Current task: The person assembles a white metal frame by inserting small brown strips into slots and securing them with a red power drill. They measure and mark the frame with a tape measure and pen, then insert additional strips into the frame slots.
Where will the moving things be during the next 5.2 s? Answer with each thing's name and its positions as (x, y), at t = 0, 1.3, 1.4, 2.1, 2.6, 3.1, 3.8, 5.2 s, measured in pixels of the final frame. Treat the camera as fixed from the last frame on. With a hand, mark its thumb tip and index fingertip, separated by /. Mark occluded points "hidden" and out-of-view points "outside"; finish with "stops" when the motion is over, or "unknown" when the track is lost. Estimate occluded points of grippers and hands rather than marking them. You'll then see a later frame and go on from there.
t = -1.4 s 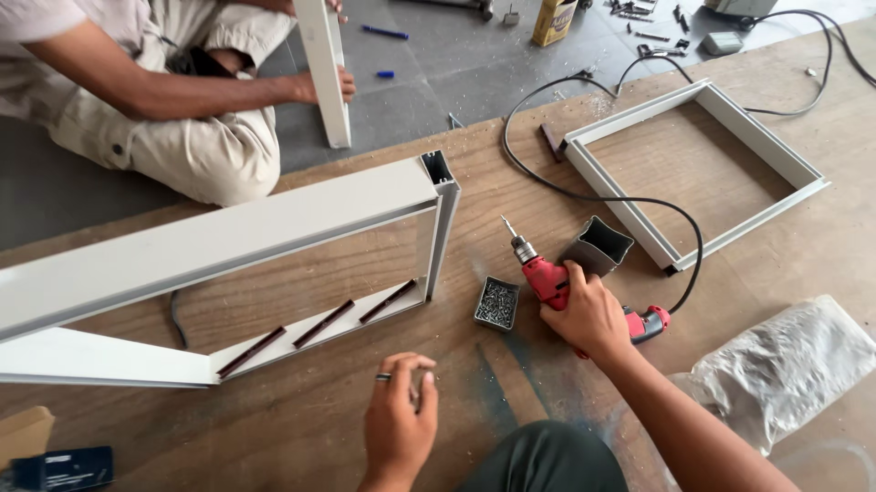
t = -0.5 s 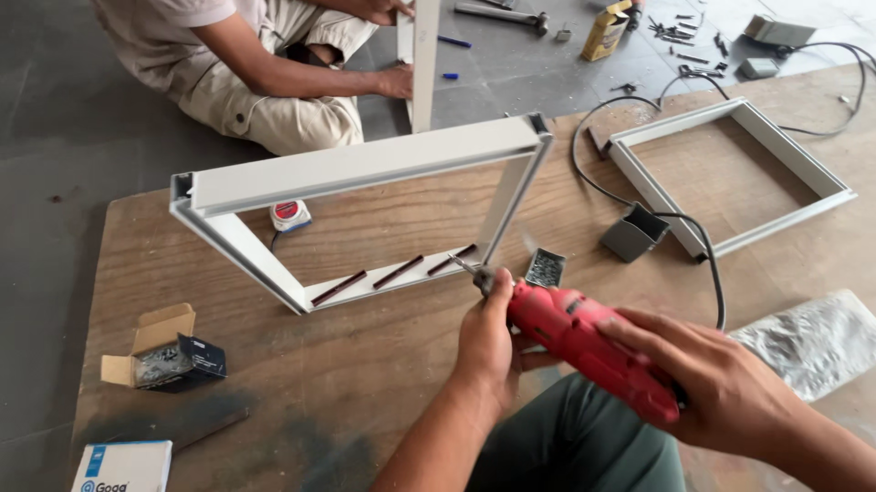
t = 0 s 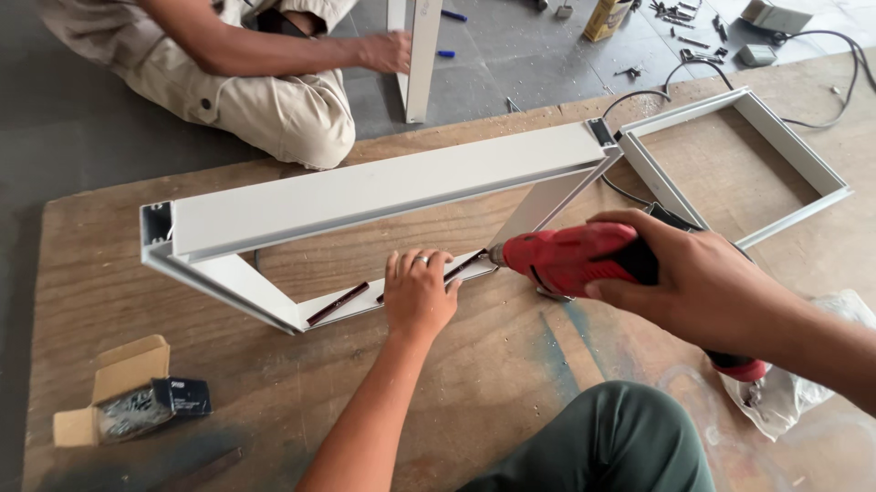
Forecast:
red power drill: (595, 260) (534, 236) (532, 232) (534, 249) stops
left hand: (458, 280)/(446, 260) (469, 263)/(462, 261) (470, 263)/(462, 262) (471, 267)/(463, 263) (470, 267)/(462, 261) stops
right hand: (583, 289)/(599, 228) (513, 248)/(547, 219) (511, 246)/(545, 216) (487, 223)/(507, 221) (485, 222)/(510, 220) (487, 224)/(515, 212) (484, 221)/(505, 209) (479, 225)/(502, 203)

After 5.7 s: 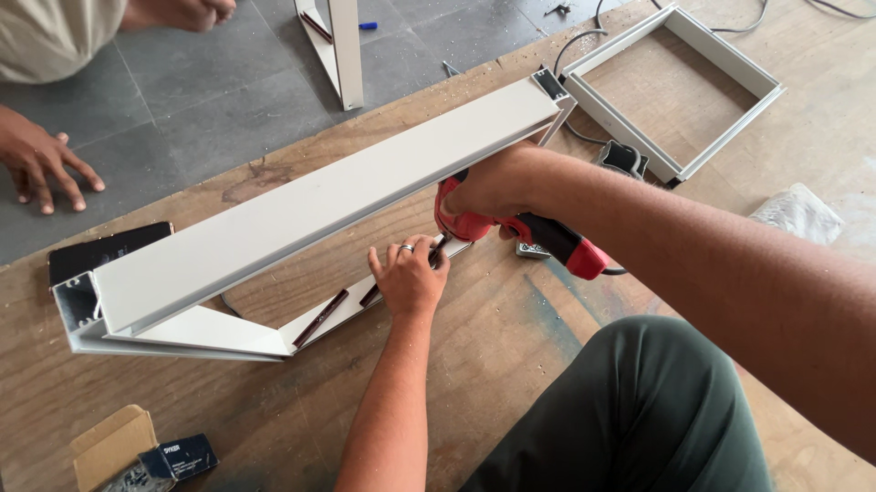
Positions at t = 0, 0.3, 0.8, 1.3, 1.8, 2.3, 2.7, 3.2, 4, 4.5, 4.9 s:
red power drill: (504, 225) (504, 227) (502, 227) (501, 226) (497, 232) (582, 280) (634, 241) (610, 251) (612, 258) stops
left hand: (438, 251)/(428, 243) (438, 251)/(427, 245) (438, 251)/(427, 245) (437, 253)/(426, 246) (438, 253)/(428, 247) (439, 258)/(426, 249) (424, 279)/(410, 257) (422, 273)/(411, 259) (422, 274)/(402, 242) (417, 273)/(399, 243) (419, 281)/(399, 236)
right hand: (446, 210)/(461, 187) (448, 212)/(464, 192) (443, 212)/(454, 180) (443, 210)/(456, 186) (445, 222)/(464, 201) (602, 316)/(569, 240) (647, 278)/(638, 236) (617, 298)/(608, 252) (457, 237)/(452, 213) stops

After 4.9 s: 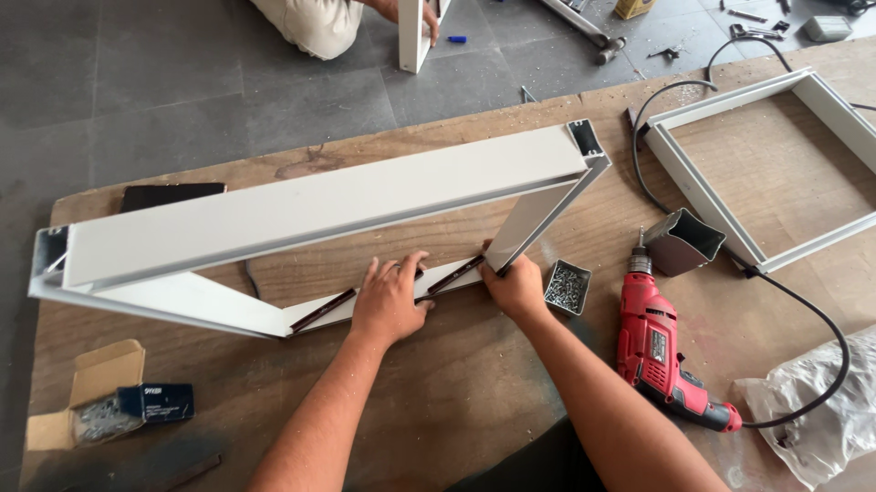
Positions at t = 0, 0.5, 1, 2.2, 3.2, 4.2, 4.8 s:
clear plastic bag of parts: (814, 407) (814, 407) (814, 407) (814, 407) (814, 407) (814, 407) outside
left hand: (429, 307)/(421, 256) (360, 328)/(345, 289) (369, 312)/(357, 302) (319, 349)/(308, 354) (302, 336)/(277, 325) (432, 335)/(416, 303) (426, 326)/(417, 304)
right hand: (481, 267)/(487, 244) (465, 311)/(484, 286) (412, 284)/(406, 270) (341, 314)/(333, 292) (307, 322)/(295, 305) (467, 316)/(458, 275) (825, 369)/outside

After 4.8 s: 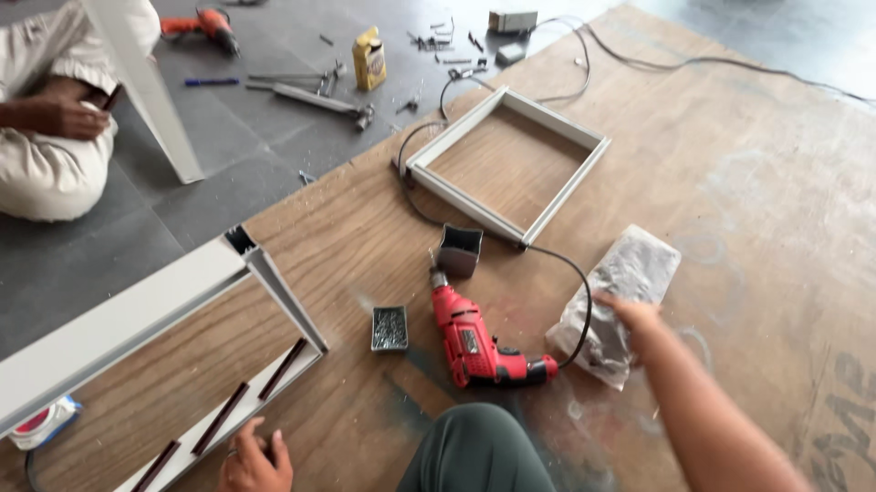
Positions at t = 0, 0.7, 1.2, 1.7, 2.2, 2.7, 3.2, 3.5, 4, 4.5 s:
white metal frame with brown strips: (116, 325) (116, 325) (116, 325) (116, 325) (41, 368) outside stops
clear plastic bag of parts: (619, 301) (622, 189) (216, 117) (130, 238) stops
blue and white tape measure: (41, 424) (41, 424) (41, 424) (41, 424) (41, 424) (41, 424) (37, 406) outside outside outside
left hand: (277, 421)/(258, 405) (276, 424)/(262, 405) (284, 420)/(274, 408) (281, 452)/(266, 436) outside outside (74, 411)/(38, 365) outside outside outside
right hand: (586, 287)/(649, 291) (626, 156)/(646, 149) (227, 86)/(251, 76) (402, 242)/(407, 255) (286, 345)/(302, 301) (320, 370)/(344, 325) (298, 415)/(327, 417) (292, 412)/(310, 403) outside outside

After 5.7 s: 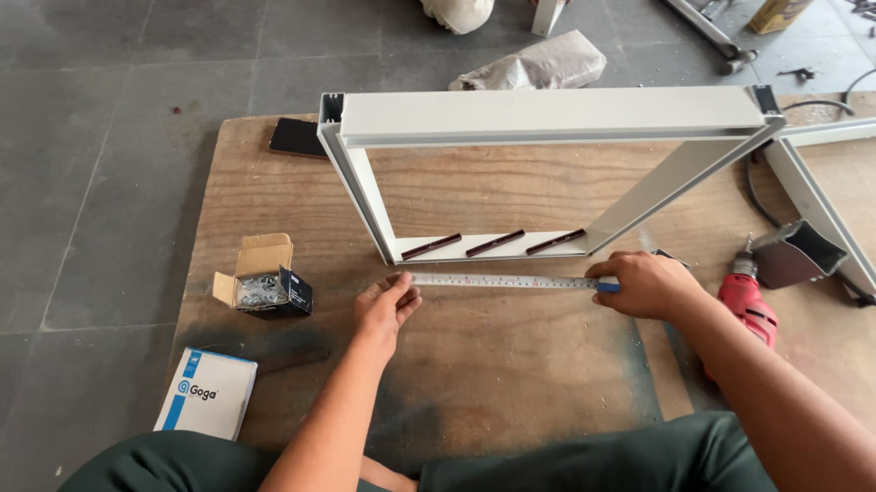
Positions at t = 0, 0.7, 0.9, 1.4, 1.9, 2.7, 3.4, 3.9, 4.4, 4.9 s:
blue and white tape measure: (613, 286) (588, 273) (575, 265) (564, 261) (564, 257) (557, 255) (564, 258) stops
left hand: (408, 277)/(404, 278) (400, 271)/(389, 261) stops
right hand: (596, 298)/(591, 277) (569, 277)/(574, 273) (556, 265)/(563, 269) (552, 258)/(572, 270) (566, 253)/(576, 266) (562, 253)/(570, 257) (557, 258)/(573, 265) (558, 260)/(576, 270) (562, 254)/(575, 265) (548, 262)/(577, 269)

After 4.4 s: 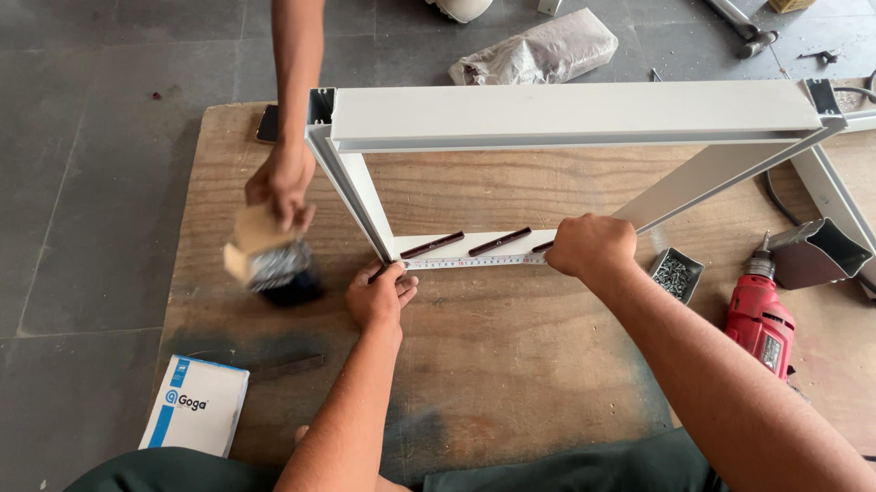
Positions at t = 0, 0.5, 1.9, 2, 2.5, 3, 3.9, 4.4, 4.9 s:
right hand: (569, 251)/(582, 262) (555, 259)/(585, 266) (546, 261)/(577, 267) stops

